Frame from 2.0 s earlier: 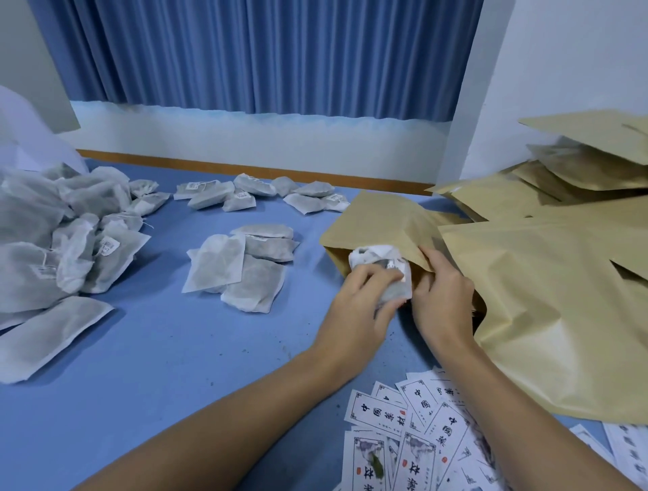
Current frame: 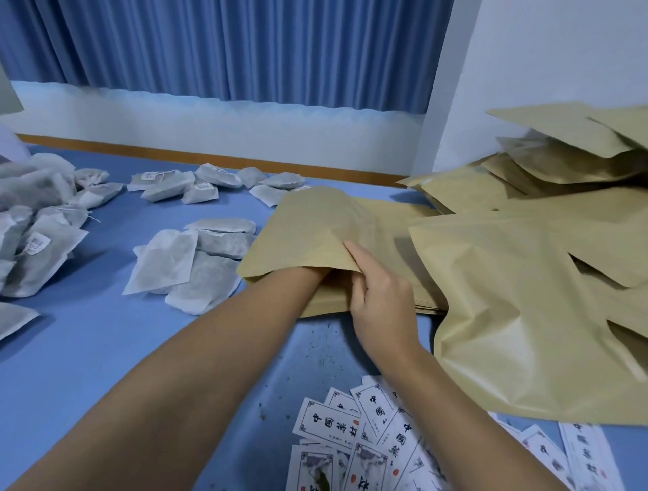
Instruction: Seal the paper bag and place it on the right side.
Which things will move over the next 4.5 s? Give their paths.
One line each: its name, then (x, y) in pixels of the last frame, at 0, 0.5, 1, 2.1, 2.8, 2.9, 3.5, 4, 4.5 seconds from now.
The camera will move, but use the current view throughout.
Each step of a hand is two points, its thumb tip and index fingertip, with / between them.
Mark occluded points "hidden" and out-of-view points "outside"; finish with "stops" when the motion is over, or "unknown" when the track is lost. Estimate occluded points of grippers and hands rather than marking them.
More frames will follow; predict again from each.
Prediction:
brown kraft paper pouch: (314, 233) (343, 210) (327, 256) (332, 260) (354, 260) (357, 259) (369, 261) (379, 261) (389, 264)
right hand: (363, 275)/(349, 241) (405, 234)/(380, 194) (409, 278)/(408, 289) (397, 295)/(395, 299) (377, 302)/(392, 317) (383, 298)/(398, 307) (369, 303)/(381, 325) (374, 300)/(382, 313) (369, 295)/(387, 319)

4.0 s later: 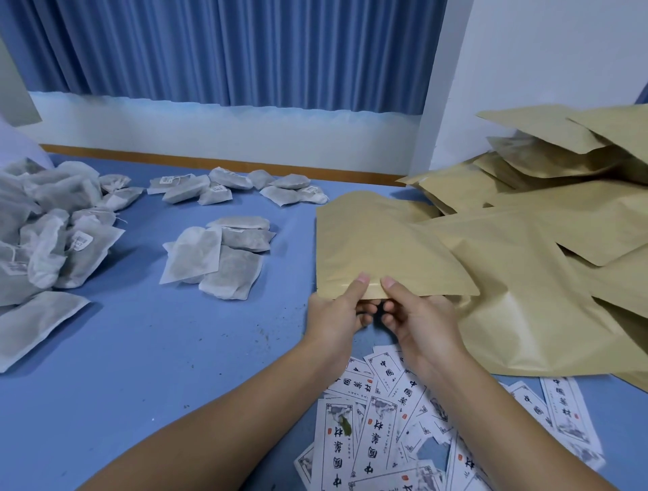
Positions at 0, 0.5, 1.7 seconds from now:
left hand: (366, 276)/(368, 290) (369, 276)/(368, 295) (345, 282)/(349, 280)
right hand: (381, 280)/(389, 291) (377, 276)/(393, 295) (426, 269)/(411, 272)

